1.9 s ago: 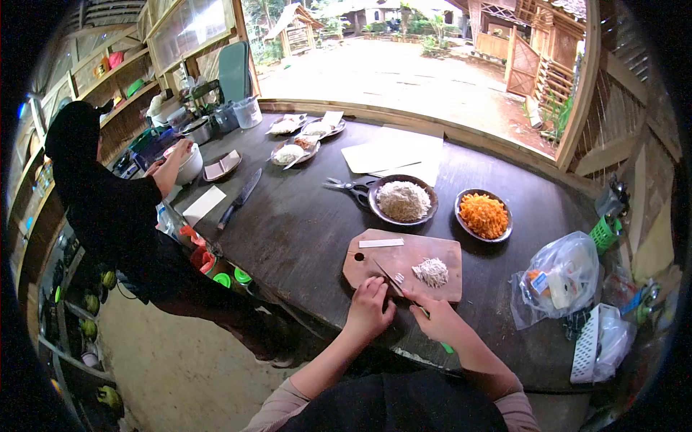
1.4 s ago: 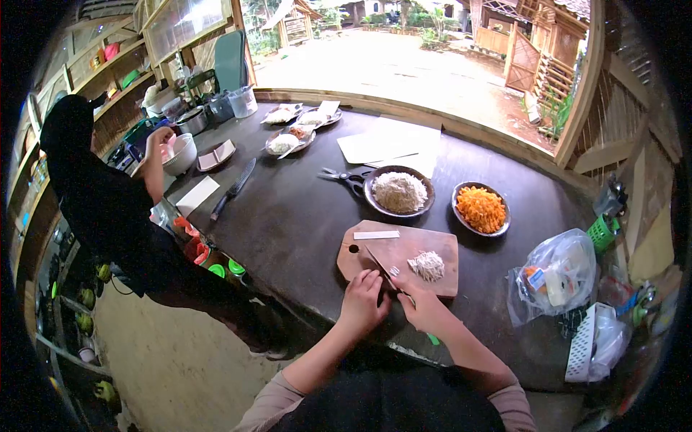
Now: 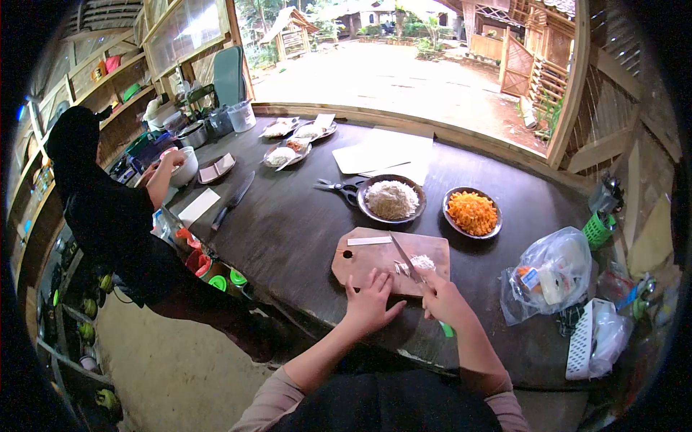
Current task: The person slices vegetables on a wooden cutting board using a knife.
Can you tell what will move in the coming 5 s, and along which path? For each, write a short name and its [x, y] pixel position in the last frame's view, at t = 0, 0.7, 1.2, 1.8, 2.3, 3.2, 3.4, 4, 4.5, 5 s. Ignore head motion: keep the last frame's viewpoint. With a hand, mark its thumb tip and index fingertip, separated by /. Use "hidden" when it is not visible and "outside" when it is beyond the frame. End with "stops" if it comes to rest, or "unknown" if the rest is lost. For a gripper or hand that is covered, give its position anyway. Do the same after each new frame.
green-handled kitchen knife: [417, 278] [434, 276] [430, 278] [412, 288] stops
long white vegetable strip: [369, 241] [369, 241] [372, 241] [377, 254] [379, 267] hidden hidden hidden hidden hidden
left hand: [402, 302]/[389, 273] [419, 286]/[408, 253] [360, 240]/[353, 230] [373, 255]/[379, 249] [377, 269]/[381, 254] [382, 270]/[384, 261] [384, 269]/[387, 262] [385, 273]/[386, 266] stops
right hand: [423, 287]/[417, 269] [437, 276]/[432, 259] [431, 281]/[428, 262] [413, 297]/[410, 274] [418, 290]/[415, 269] [415, 294]/[412, 272] [414, 293]/[410, 273] [413, 293]/[409, 272] stops

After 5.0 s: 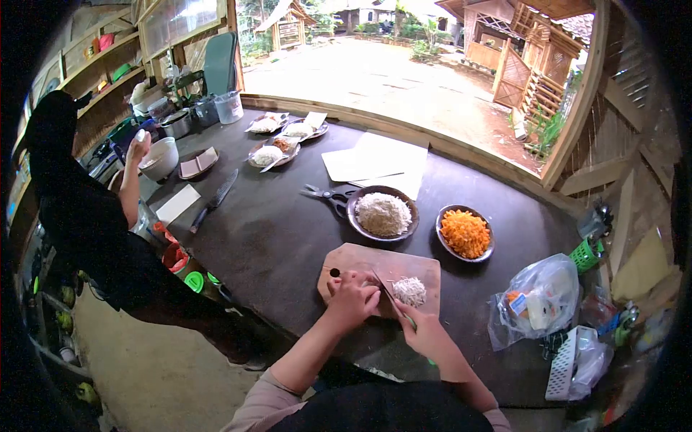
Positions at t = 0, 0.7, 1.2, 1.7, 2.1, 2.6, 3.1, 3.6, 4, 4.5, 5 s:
long white vegetable strip: hidden hidden hidden hidden hidden [361, 289] [371, 289] [376, 295] hidden hidden hidden
left hand: [377, 295]/[376, 290] [377, 294]/[376, 291] [377, 293]/[375, 291] [376, 291]/[375, 291] [377, 291]/[376, 290] [371, 286]/[371, 277] [372, 294]/[375, 285] [372, 307]/[376, 297] [376, 311]/[375, 304] [374, 312]/[375, 299] [374, 311]/[375, 298]
right hand: [402, 316]/[398, 298] [403, 314]/[399, 297] [401, 312]/[397, 297] [405, 315]/[400, 297] [405, 315]/[399, 298] [405, 313]/[401, 294] [401, 319]/[401, 296] [399, 334]/[398, 312] [397, 332]/[394, 313] [396, 325]/[393, 307] [397, 327]/[392, 308]

